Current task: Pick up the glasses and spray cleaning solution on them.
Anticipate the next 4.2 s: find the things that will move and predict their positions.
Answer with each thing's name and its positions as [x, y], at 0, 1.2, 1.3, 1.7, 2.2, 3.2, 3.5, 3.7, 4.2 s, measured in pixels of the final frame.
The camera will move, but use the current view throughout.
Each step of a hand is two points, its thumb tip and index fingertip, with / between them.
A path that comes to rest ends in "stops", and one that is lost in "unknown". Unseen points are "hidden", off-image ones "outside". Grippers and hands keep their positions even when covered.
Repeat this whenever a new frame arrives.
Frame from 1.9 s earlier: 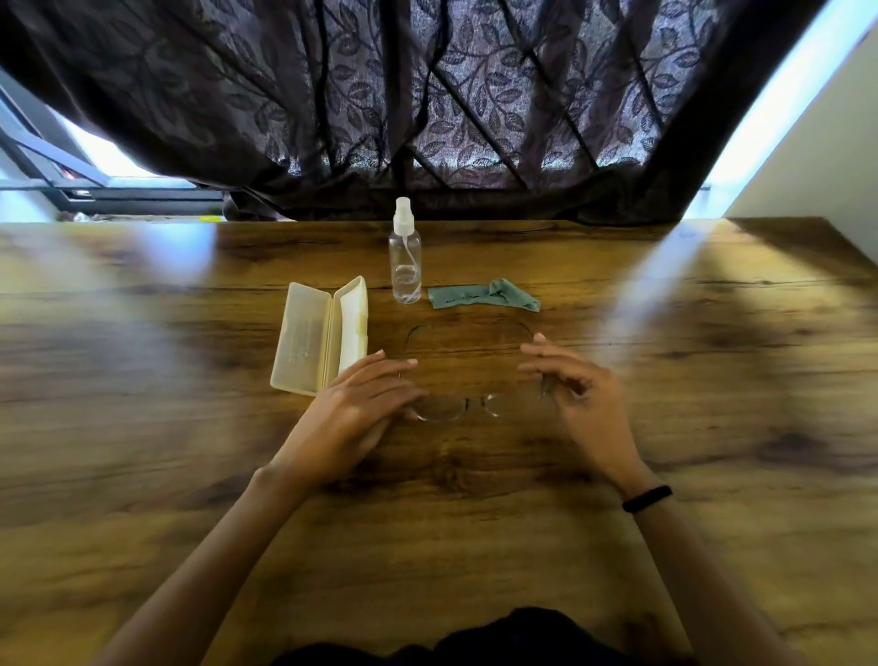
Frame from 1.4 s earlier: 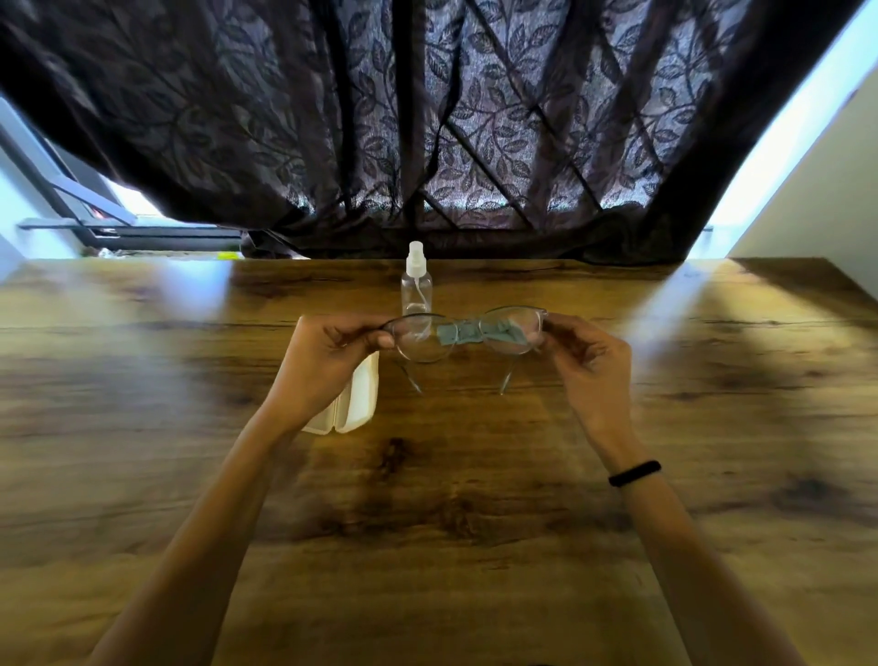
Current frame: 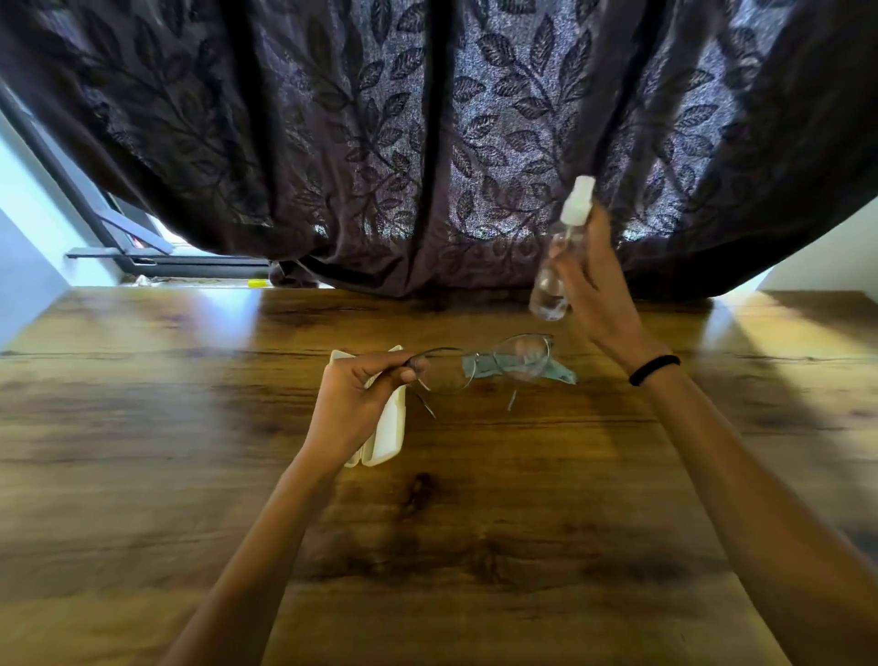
clear-framed glasses: [480, 361] [515, 350] [514, 350] [520, 349] [516, 347] [473, 312] [465, 331] [468, 340] [474, 355]
clear spray bottle with white nozzle: [562, 257] [543, 437] [556, 433] [611, 429] [614, 409] [616, 428] stops
left hand: [411, 369]/[423, 351] [440, 353]/[458, 335] [440, 352]/[456, 334] [441, 354]/[456, 335] [441, 352]/[457, 329] [412, 348]/[425, 326] [437, 337]/[447, 302] [457, 345]/[463, 301] [452, 350]/[448, 341]
right hand: [552, 236]/[567, 200] [498, 402]/[511, 339] [512, 399]/[537, 330] [569, 387]/[596, 329] [587, 390]/[639, 338] [579, 322]/[575, 319] [567, 324]/[559, 321] [570, 326]/[556, 330] [560, 321]/[561, 297]

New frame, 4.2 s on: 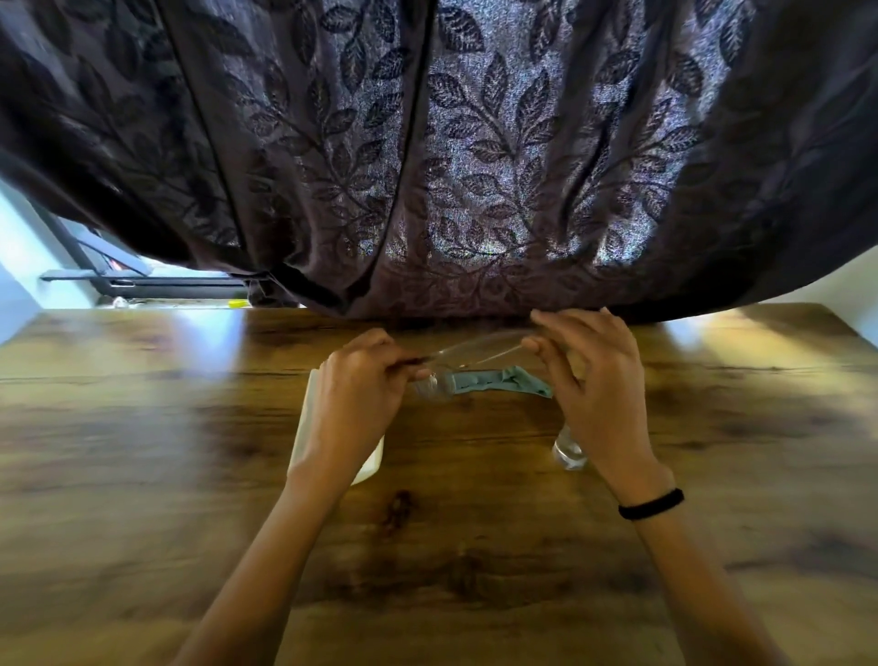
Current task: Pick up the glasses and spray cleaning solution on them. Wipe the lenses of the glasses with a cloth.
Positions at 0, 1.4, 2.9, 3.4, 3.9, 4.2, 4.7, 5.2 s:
clear-framed glasses: [446, 371] [454, 354] [446, 353] [433, 354] [425, 357] [421, 356] [421, 355] [435, 352]
clear spray bottle with white nozzle: [571, 446] [491, 412] [595, 413] stops
green cleaning cloth: [501, 380] [501, 380] [501, 380] [501, 380] [471, 380] [471, 381] [485, 432] [465, 401]
left hand: [426, 366]/[422, 357] [408, 366]/[408, 347] [399, 361]/[395, 348] [383, 363]/[377, 345] [375, 365]/[366, 345] [372, 363]/[362, 342] [376, 363]/[365, 344] [383, 363]/[376, 344]
right hand: [529, 336]/[530, 313] [453, 386]/[458, 327] [565, 396]/[622, 343] [507, 388]/[498, 376] [493, 368]/[489, 370] [504, 371]/[493, 370] [486, 374]/[483, 378] [495, 379]/[495, 340]

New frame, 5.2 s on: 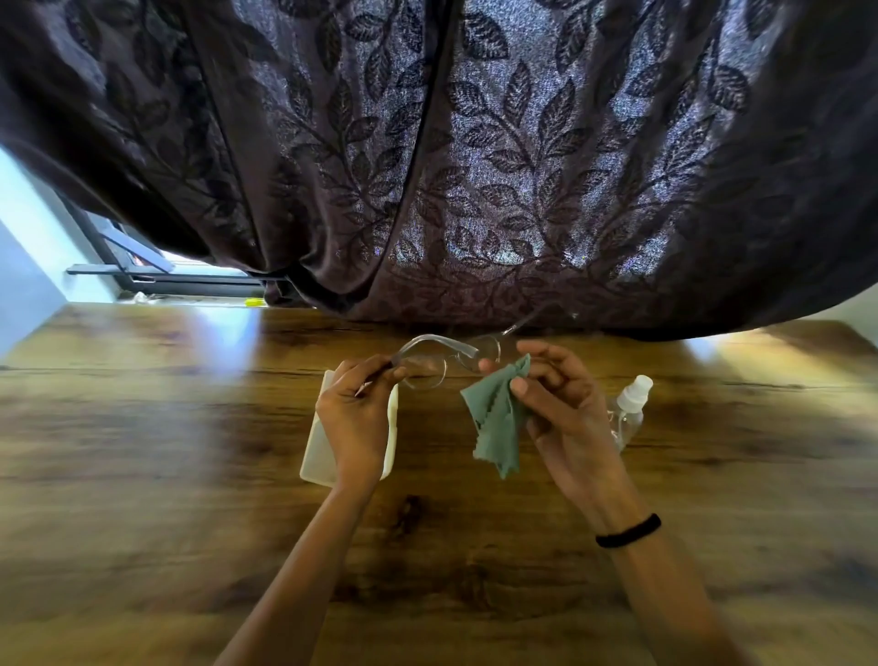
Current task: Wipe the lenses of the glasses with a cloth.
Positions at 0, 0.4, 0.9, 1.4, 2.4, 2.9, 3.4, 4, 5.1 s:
green cleaning cloth: [495, 412] [461, 369] [433, 374] [427, 384] [429, 386] [431, 378] [437, 395] [484, 363] [479, 365]
left hand: [399, 367]/[393, 348] [409, 369]/[399, 350] [411, 365]/[407, 346] [398, 365]/[395, 350] [390, 360]/[386, 347] [399, 362]/[394, 348] [401, 358]/[392, 340] [398, 354]/[381, 331] [403, 355]/[397, 336]
right hand: [513, 387]/[513, 348] [454, 373]/[464, 316] [438, 396]/[438, 330] [439, 402]/[448, 325] [426, 417]/[441, 337] [422, 397]/[450, 319] [440, 401]/[464, 323] [494, 375]/[518, 306] [481, 379]/[505, 313]

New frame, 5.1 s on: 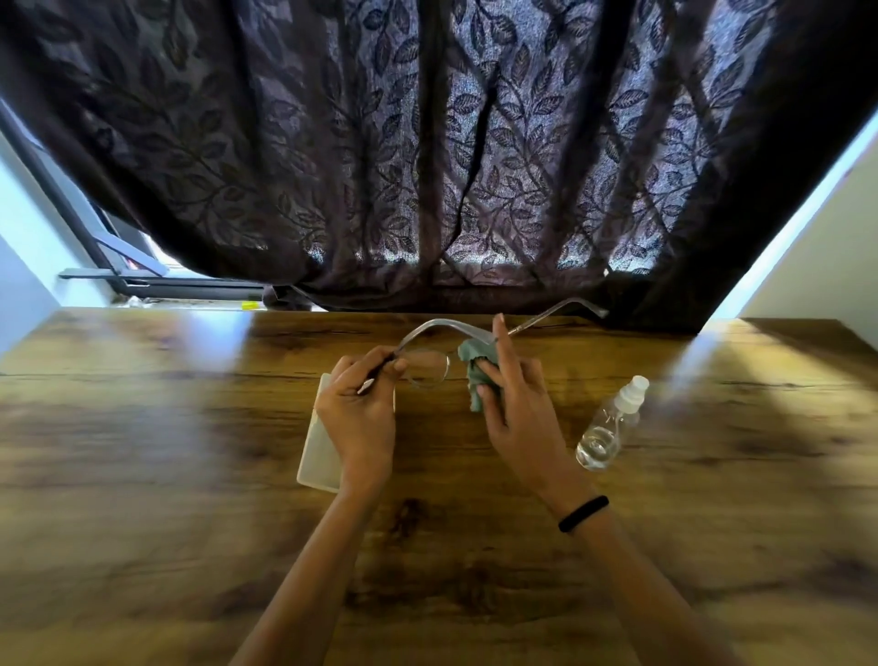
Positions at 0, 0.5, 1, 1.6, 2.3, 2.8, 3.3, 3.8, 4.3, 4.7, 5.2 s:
clear-framed glasses: [454, 354] [456, 355] [448, 353] [444, 360] [438, 359] [450, 364] [460, 359] [512, 385] [503, 392] [486, 372] [464, 369]
green cleaning cloth: [476, 368] [476, 360] [484, 360] [505, 397] [524, 451] [530, 463] stops
left hand: [400, 358]/[394, 340] [396, 360]/[393, 339] [394, 358]/[386, 338] [387, 366]/[376, 345] [383, 359]/[372, 341] [387, 364]/[386, 351] [389, 367]/[396, 363] [451, 367]/[443, 336] [472, 358]/[470, 334] [416, 330]/[411, 318] [389, 332]/[379, 317]
right hand: [479, 382]/[502, 316] [483, 380]/[502, 315] [499, 383]/[507, 319] [511, 401]/[505, 352] [519, 446]/[497, 420] [523, 356]/[524, 326] [520, 335]/[521, 326] [489, 329]/[497, 335] [473, 342]/[470, 346] [500, 368]/[503, 325] [459, 401]/[467, 353]

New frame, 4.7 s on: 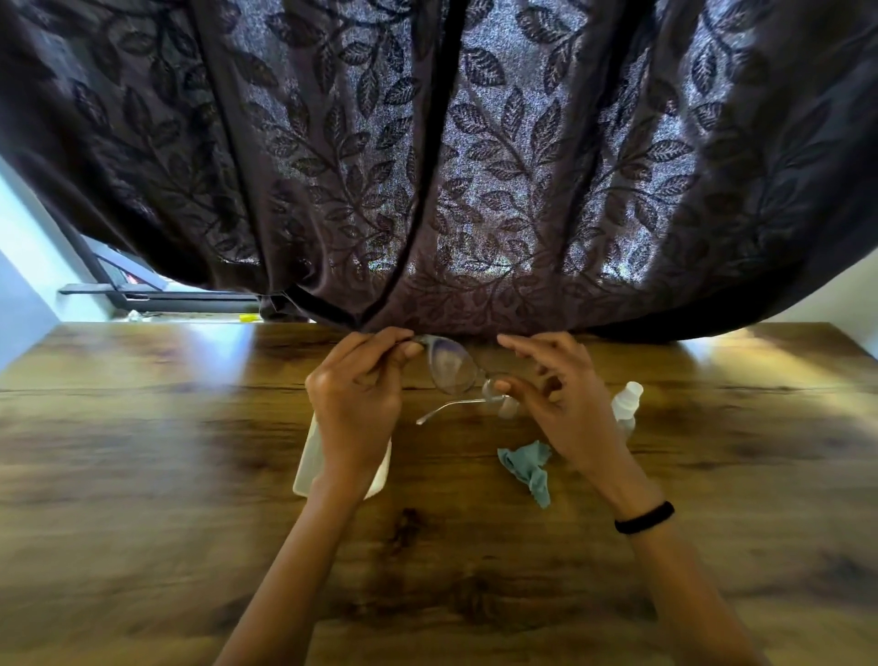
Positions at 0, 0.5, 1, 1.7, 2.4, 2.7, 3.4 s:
clear-framed glasses: [480, 380] [459, 378] [457, 368] [446, 371] [431, 362] [437, 356] [449, 352]
green cleaning cloth: [528, 468] [528, 468] [528, 468] [528, 468] [528, 468] [516, 467] [473, 350]
left hand: [411, 340]/[406, 328] [384, 342]/[374, 327] [393, 383]/[375, 369] [461, 380]/[459, 357] [453, 362]/[443, 347] [461, 359]/[450, 343] [470, 350]/[465, 336]
right hand: [494, 376]/[497, 333] [454, 409]/[462, 362] [459, 391]/[467, 345] [455, 395]/[454, 343] [518, 399]/[520, 388] [512, 463]/[501, 448] [476, 367]/[469, 338]

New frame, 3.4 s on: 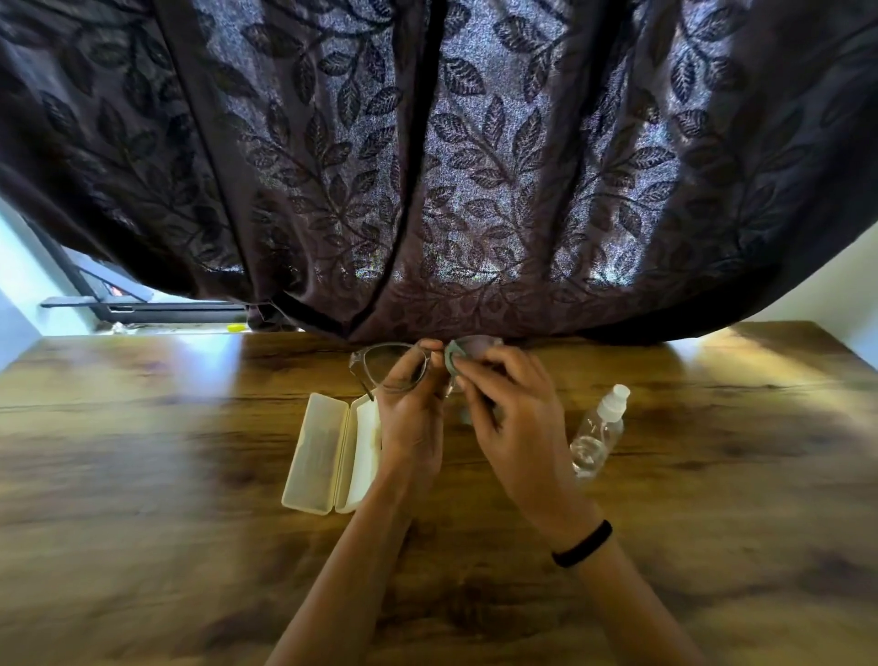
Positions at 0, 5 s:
green cleaning cloth: [457, 360] [479, 421]
left hand: [457, 357]/[452, 343] [435, 353]/[435, 342]
right hand: [464, 374]/[456, 345] [495, 386]/[473, 368]

